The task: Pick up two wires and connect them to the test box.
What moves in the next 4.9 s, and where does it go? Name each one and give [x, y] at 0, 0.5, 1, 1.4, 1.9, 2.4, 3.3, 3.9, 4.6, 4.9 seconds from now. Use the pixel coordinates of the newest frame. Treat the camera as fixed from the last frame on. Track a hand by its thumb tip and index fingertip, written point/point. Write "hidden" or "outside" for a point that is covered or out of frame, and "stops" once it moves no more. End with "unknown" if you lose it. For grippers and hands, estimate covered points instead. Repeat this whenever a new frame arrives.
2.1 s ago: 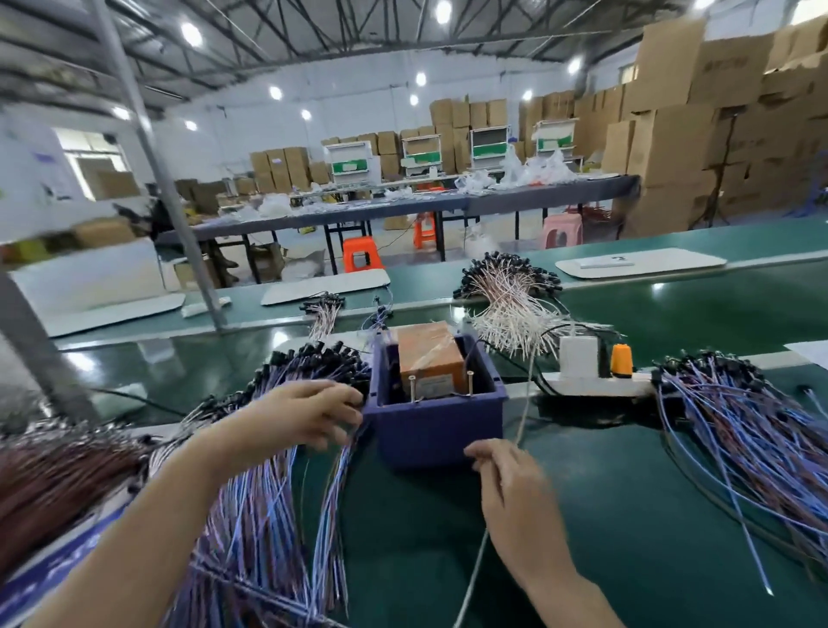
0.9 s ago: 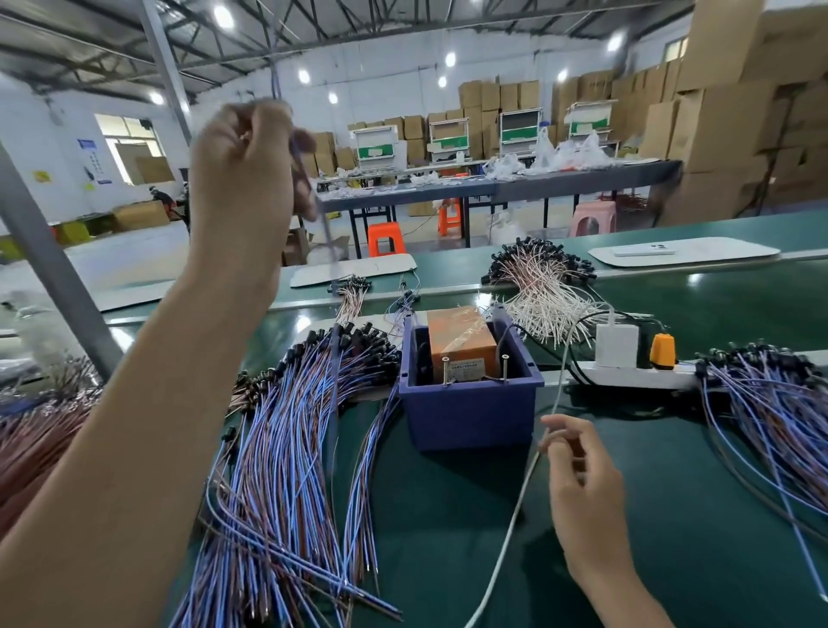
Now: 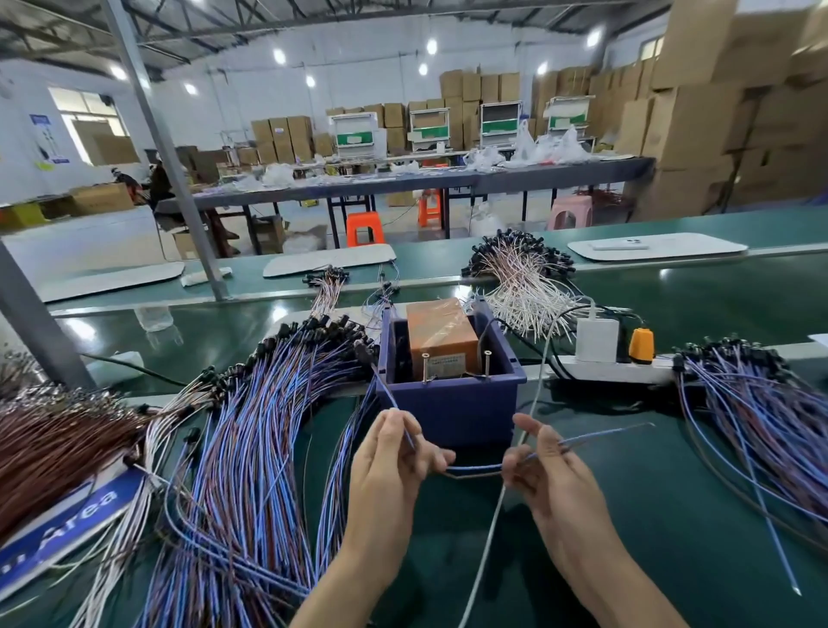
blue and brown wire pair with bulb socket: [476, 470] [457, 509] [450, 524] [452, 531] [437, 518] [431, 520] [432, 524] [431, 524] [448, 542] [453, 541]
left hand: [400, 415]/[423, 437] [448, 462]/[460, 464] [456, 440]/[467, 447] [453, 434]/[460, 451] [415, 419]/[422, 426] [407, 415]/[415, 421] [416, 419]/[418, 423] [415, 418]/[418, 421] [455, 442]/[465, 440] [466, 454]/[480, 445]
right hand: [542, 423]/[509, 418] [522, 437]/[512, 423] [464, 452]/[455, 452] [476, 443]/[469, 451] [495, 427]/[489, 438] [495, 427]/[493, 444] [492, 428]/[489, 442] [492, 427]/[489, 441] [461, 454]/[453, 458] [464, 466]/[455, 466]

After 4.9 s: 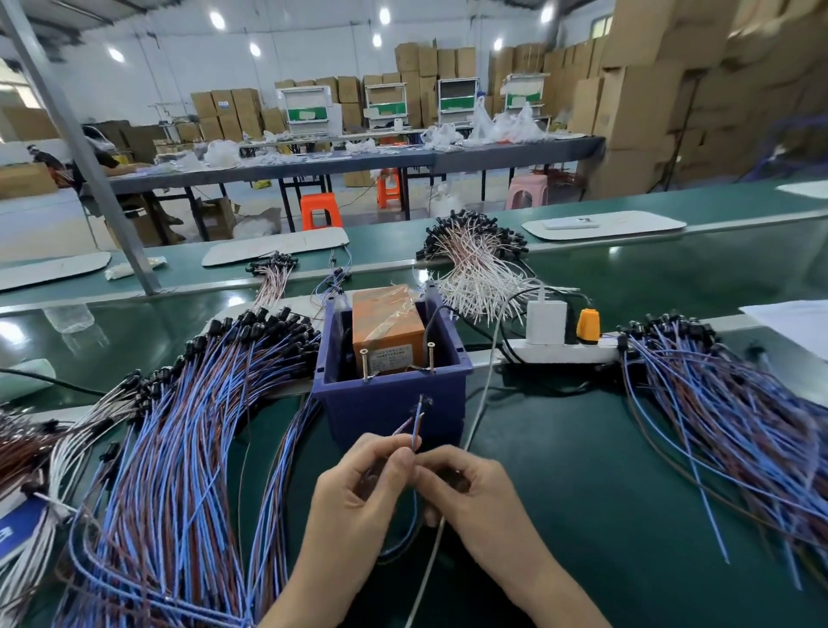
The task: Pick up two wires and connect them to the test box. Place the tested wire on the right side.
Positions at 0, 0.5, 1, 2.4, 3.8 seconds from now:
blue and brown wire pair with bulb socket: [395, 550] [618, 406] [743, 421] hidden hidden
left hand: [408, 456]/[424, 445] [484, 339]/[512, 329] [686, 326]/[701, 329] [199, 364]/[207, 383] [361, 422]/[381, 461]
right hand: [407, 468]/[399, 468] [712, 437]/[701, 437] [773, 471]/[738, 462] [429, 448]/[406, 447] [425, 462]/[402, 438]

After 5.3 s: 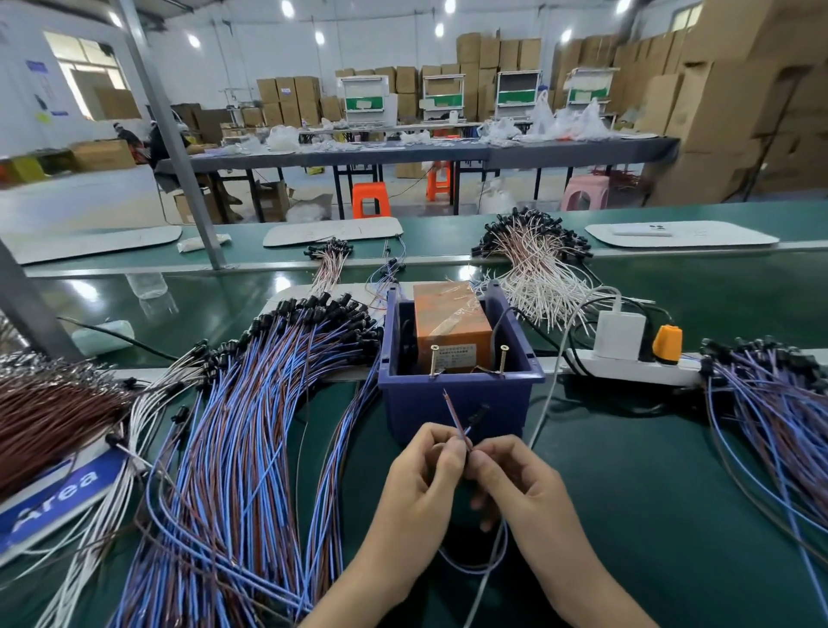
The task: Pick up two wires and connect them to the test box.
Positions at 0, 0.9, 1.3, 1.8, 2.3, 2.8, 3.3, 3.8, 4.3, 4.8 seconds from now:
blue and brown wire pair with bulb socket: [471, 570] [409, 562] [412, 564] [413, 564] [412, 565] [412, 566] [411, 567] [411, 572] [468, 571] [496, 571]
left hand: [457, 441]/[467, 459] [411, 408]/[425, 415] [414, 409]/[431, 415] [415, 410]/[434, 416] [417, 410]/[435, 415] [416, 409]/[435, 416] [419, 410]/[436, 417] [424, 412]/[439, 425] [464, 441]/[473, 438] [445, 469]/[486, 459]
right hand: [471, 461]/[463, 460] [530, 417]/[538, 437] [532, 416]/[543, 439] [528, 416]/[535, 437] [525, 417]/[533, 440] [522, 419]/[529, 442] [522, 420]/[531, 446] [527, 417]/[531, 440] [474, 458]/[464, 467] [513, 438]/[501, 430]

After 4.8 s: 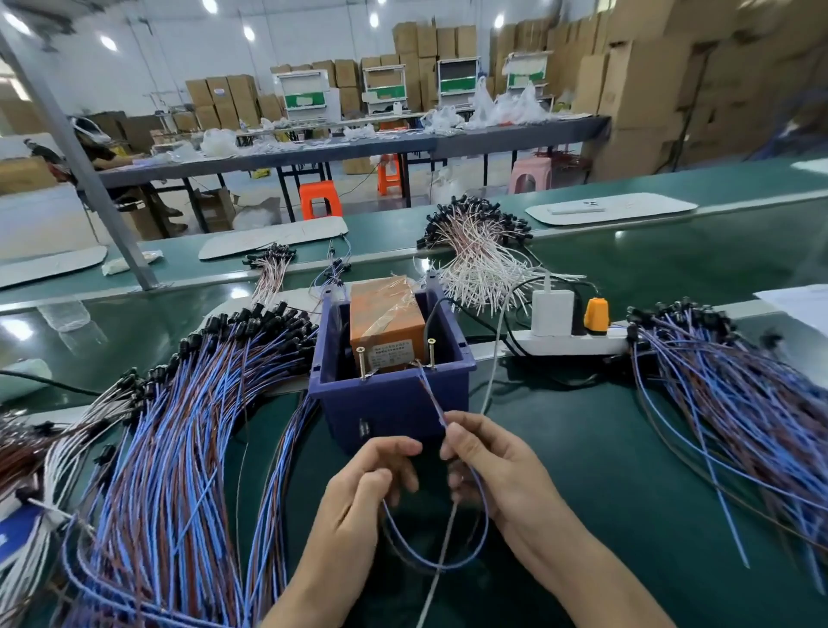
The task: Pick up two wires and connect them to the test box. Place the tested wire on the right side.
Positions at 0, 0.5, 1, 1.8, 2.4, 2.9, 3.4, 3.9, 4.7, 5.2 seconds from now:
blue and brown wire pair with bulb socket: [437, 566] [586, 458] outside hidden hidden hidden hidden hidden hidden hidden
blue and brown wire pair with bulb socket: hidden hidden hidden hidden hidden hidden [120, 173] [367, 356] [405, 523] [391, 561]
left hand: [382, 470]/[422, 455] [464, 402]/[489, 375] [728, 306]/[774, 266] [377, 457]/[393, 470] [191, 353]/[188, 362] [185, 365]/[189, 384] [121, 147]/[117, 159] [302, 337]/[331, 360] [367, 428]/[387, 433] [398, 443]/[411, 449]
right hand: [446, 430]/[435, 424] [671, 442]/[656, 443] outside [382, 481]/[364, 485] [411, 467]/[398, 462] [412, 465]/[399, 464] [431, 450]/[410, 448] [462, 445]/[417, 434] [470, 421]/[450, 404] [407, 459]/[400, 465]

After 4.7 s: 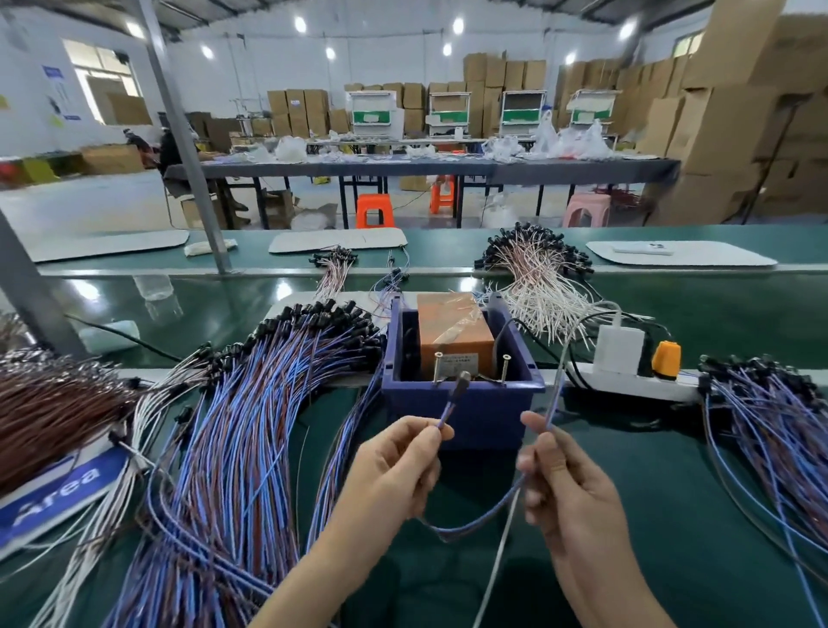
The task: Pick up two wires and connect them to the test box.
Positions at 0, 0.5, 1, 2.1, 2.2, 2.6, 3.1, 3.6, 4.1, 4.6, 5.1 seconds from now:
blue and brown wire pair with bulb socket: [463, 530] [447, 564] [444, 556] [451, 548] [452, 549] [451, 538] [456, 544] [457, 547] [456, 545] [452, 567] [453, 584]
left hand: [437, 431]/[454, 439] [463, 451]/[475, 459] [441, 435]/[455, 442] [419, 423]/[431, 428] [420, 423]/[434, 428] [416, 418]/[435, 416] [426, 424]/[445, 426] [429, 428]/[446, 429] [429, 428]/[447, 429] [449, 438]/[460, 453] [448, 447]/[471, 449]
right hand: [536, 442]/[515, 422] [472, 467]/[461, 473] [471, 461]/[465, 468] [507, 451]/[499, 444] [505, 452]/[497, 443] [507, 448]/[500, 441] [505, 447]/[497, 443] [503, 448]/[495, 445] [503, 446]/[493, 444] [478, 472]/[465, 467] [475, 484]/[468, 477]

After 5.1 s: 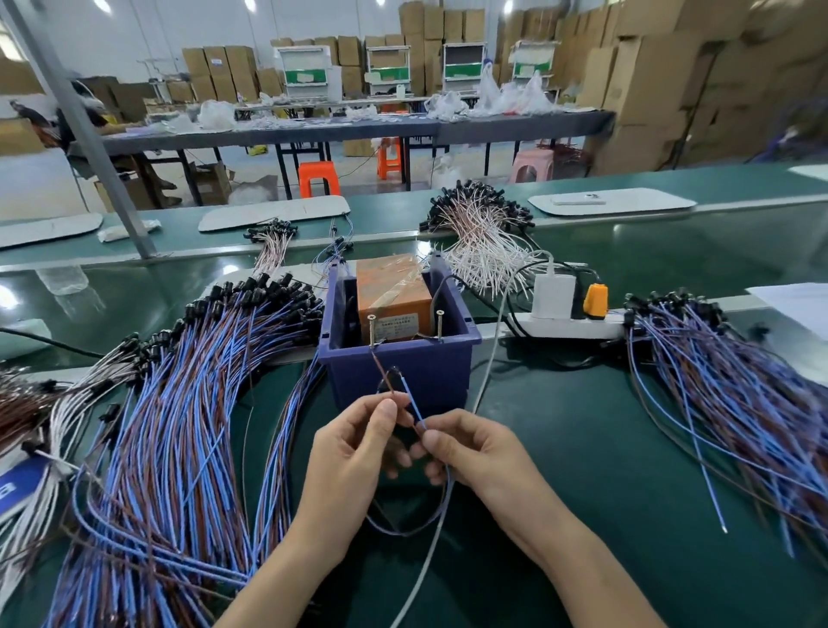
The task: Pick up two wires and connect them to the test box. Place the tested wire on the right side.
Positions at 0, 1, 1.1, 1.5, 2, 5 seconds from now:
blue and brown wire pair with bulb socket: [404, 532] [764, 389] [785, 395] hidden hidden hidden
left hand: [390, 405]/[414, 405] [636, 268]/[664, 254] [679, 295]/[703, 273] [610, 413]/[624, 422] [300, 370]/[285, 403] [301, 231]/[326, 220]
right hand: [422, 437]/[415, 432] outside outside [643, 434]/[627, 421] [429, 416]/[404, 415] [440, 345]/[407, 327]

